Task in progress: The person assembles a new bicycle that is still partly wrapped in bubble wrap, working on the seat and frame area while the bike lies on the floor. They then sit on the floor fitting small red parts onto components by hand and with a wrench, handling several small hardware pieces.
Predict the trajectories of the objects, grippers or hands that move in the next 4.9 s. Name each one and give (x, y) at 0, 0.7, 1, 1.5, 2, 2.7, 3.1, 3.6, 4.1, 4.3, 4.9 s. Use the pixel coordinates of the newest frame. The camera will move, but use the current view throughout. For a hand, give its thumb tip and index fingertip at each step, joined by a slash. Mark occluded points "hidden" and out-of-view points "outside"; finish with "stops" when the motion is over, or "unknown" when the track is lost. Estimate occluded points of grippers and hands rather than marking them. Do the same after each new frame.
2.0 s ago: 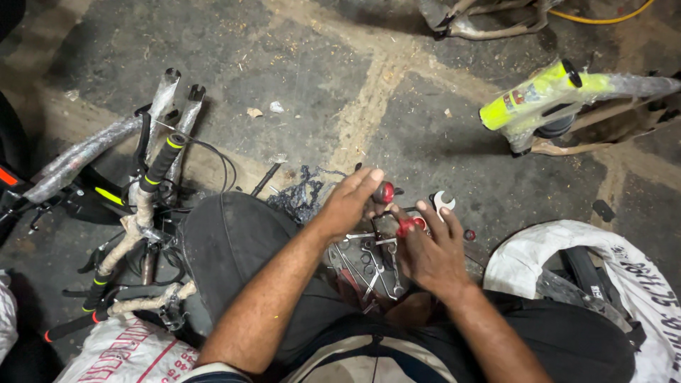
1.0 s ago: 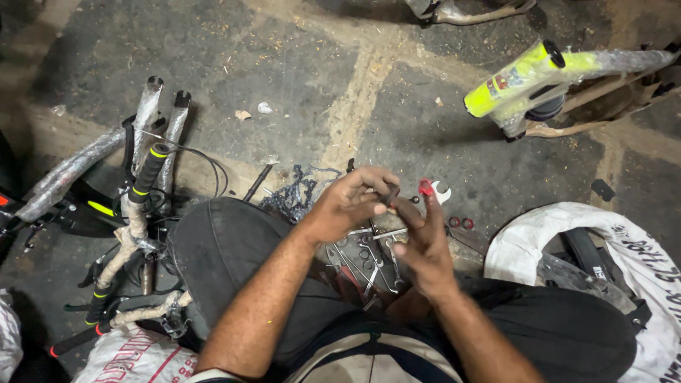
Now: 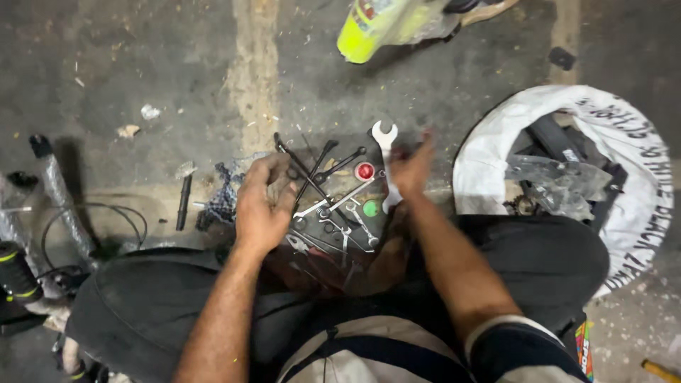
black bearing cup with red grease: (366, 153) (417, 139) stops
black bearing cup with red grease: hidden hidden hidden hidden (310, 154) (309, 150) (295, 169) (295, 181) (292, 184) (304, 185) (290, 171)
left hand: (292, 184)/(283, 156) (289, 160)/(276, 146) (283, 164)/(268, 148) (291, 161)/(280, 145) (302, 146)/(310, 143) (307, 163)/(307, 146) (284, 174)/(291, 159) (286, 185)/(297, 166) (293, 204)/(283, 171) (301, 205)/(297, 173) (291, 189)/(286, 158)
right hand: (395, 149)/(435, 118) (371, 148)/(378, 111) (338, 232)/(314, 216) (301, 252)/(282, 234) (319, 141)/(362, 90) (325, 152)/(368, 98) (334, 166)/(378, 111) (317, 214)/(306, 197) (336, 223)/(392, 148) (323, 226)/(336, 184) (362, 189)/(385, 123)

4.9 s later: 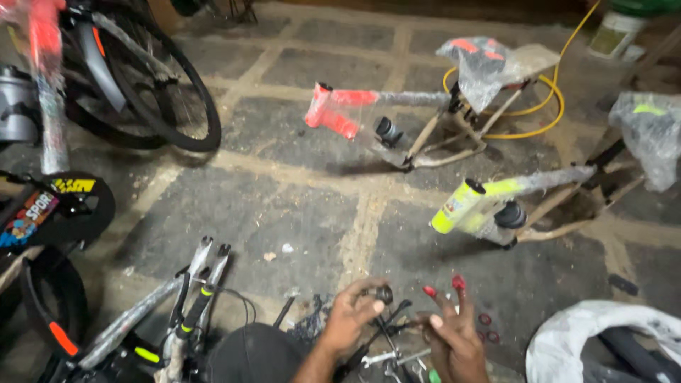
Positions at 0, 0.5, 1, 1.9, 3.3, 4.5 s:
black bearing cup with red grease: (382, 295) (387, 302) (389, 304) (389, 304) (391, 308) (392, 309)
left hand: (380, 308)/(381, 286) (387, 319)/(383, 290) (388, 321)/(389, 293) (388, 322)/(381, 297) (389, 326)/(386, 303) (386, 325)/(385, 306)
right hand: (436, 322)/(456, 280) (389, 353)/(420, 292) (407, 342)/(423, 295) (411, 333)/(409, 300) (402, 355)/(420, 307) (408, 350)/(428, 302)

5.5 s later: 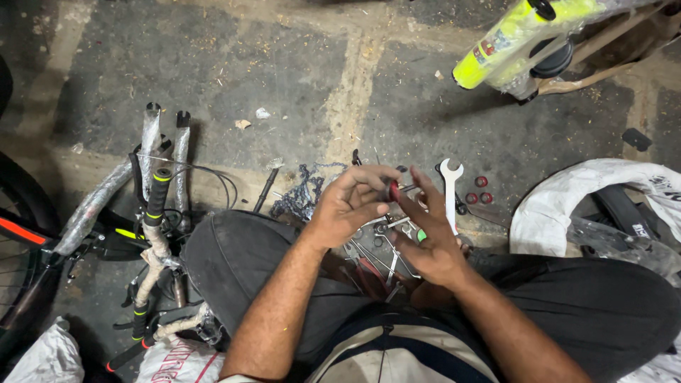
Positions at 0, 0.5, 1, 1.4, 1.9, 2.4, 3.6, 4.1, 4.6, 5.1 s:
black bearing cup with red grease: (389, 190) (392, 194) (393, 194) (390, 197) (391, 194) (389, 188) (376, 186) (381, 188) (388, 186) (389, 182)
left hand: (384, 208)/(379, 187) (386, 211)/(386, 190) (383, 207)/(386, 188) (381, 210)/(383, 188) (383, 212)/(383, 189) (380, 203)/(384, 179) (363, 167)/(384, 185) (365, 167)/(390, 191) (375, 173)/(388, 178) (380, 180)/(389, 179)
right hand: (394, 240)/(396, 192) (424, 225)/(398, 202) (418, 238)/(415, 202) (405, 249)/(419, 184) (405, 242)/(427, 197) (464, 244)/(434, 187) (390, 238)/(397, 193) (404, 240)/(426, 163) (462, 221)/(420, 167) (426, 228)/(408, 171)

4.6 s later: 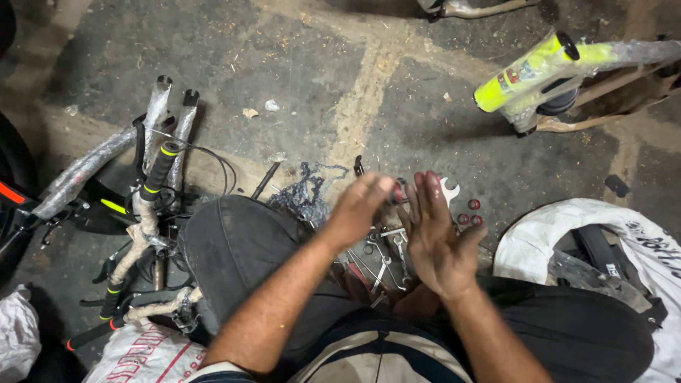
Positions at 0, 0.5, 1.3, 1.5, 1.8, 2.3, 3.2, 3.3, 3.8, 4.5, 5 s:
black bearing cup with red grease: (395, 194) (396, 190) (391, 198) (395, 199) (396, 202) (395, 208) (400, 195) (398, 191) (389, 198) (394, 203) (400, 206)
left hand: (385, 179)/(394, 186) (389, 187)/(395, 187) (387, 183)/(387, 186) (391, 190)/(394, 190) (392, 193)/(397, 189) (388, 189)/(404, 201) (389, 205)/(398, 179) (389, 202)/(400, 176) (377, 179)/(397, 190) (386, 201)/(396, 193) (391, 221)/(396, 191)
right hand: (467, 236)/(427, 180) (431, 238)/(415, 182) (398, 245)/(405, 201) (448, 217)/(410, 200) (419, 219)/(406, 203) (399, 267)/(430, 199) (512, 246)/(442, 198) (506, 249)/(449, 195) (385, 272)/(424, 204) (387, 260)/(429, 195) (421, 240)/(457, 189)

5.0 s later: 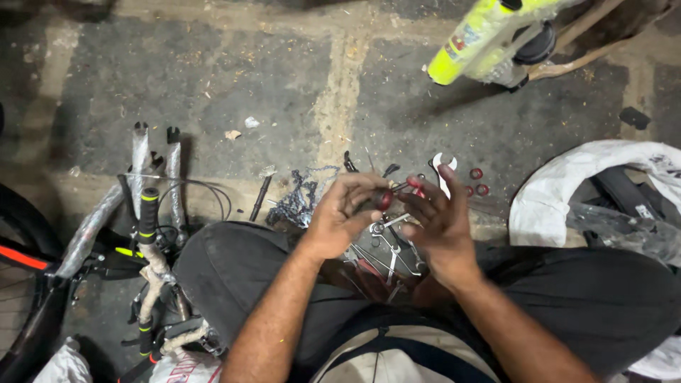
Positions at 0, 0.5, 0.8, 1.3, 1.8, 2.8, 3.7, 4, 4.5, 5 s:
black bearing cup with red grease: (382, 199) (428, 187) (472, 181) (468, 177) (464, 174) stops
left hand: (377, 216)/(374, 186) (371, 196)/(363, 166) (358, 189)/(349, 174) (352, 174)/(342, 160) (389, 227)/(387, 225) (381, 229)/(376, 224) (387, 219)/(380, 210) (385, 205)/(376, 203) (388, 178)/(379, 177) (357, 161)/(372, 158)
right hand: (407, 230)/(438, 169) (423, 187)/(454, 152) (467, 182)/(496, 146) (461, 175)/(486, 136) (493, 192)/(534, 143) (467, 197)/(506, 145) (443, 203)/(472, 150) (440, 202)/(462, 151) (436, 183)/(452, 142) (438, 209)/(470, 152)

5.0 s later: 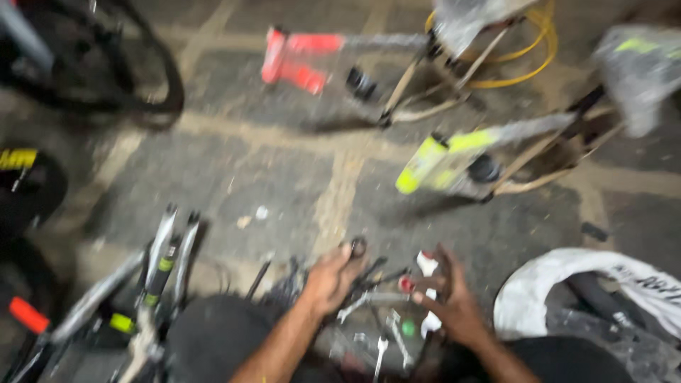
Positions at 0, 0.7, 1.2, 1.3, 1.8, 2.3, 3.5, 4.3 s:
black bearing cup: (356, 248) (365, 269) (370, 270) (370, 272) (363, 268) (360, 267) (367, 259) (373, 268)
left hand: (346, 248)/(359, 247) (362, 279)/(368, 252) (366, 282)/(371, 255) (365, 283)/(370, 256) (361, 277)/(364, 251) (358, 280)/(358, 251) (364, 281)/(362, 248) (370, 283)/(370, 254)
right hand: (416, 296)/(441, 247) (356, 309)/(379, 257) (363, 304)/(391, 257) (363, 304)/(382, 263) (377, 298)/(383, 265) (417, 305)/(421, 281) (396, 289)/(402, 267) (389, 284)/(380, 263)

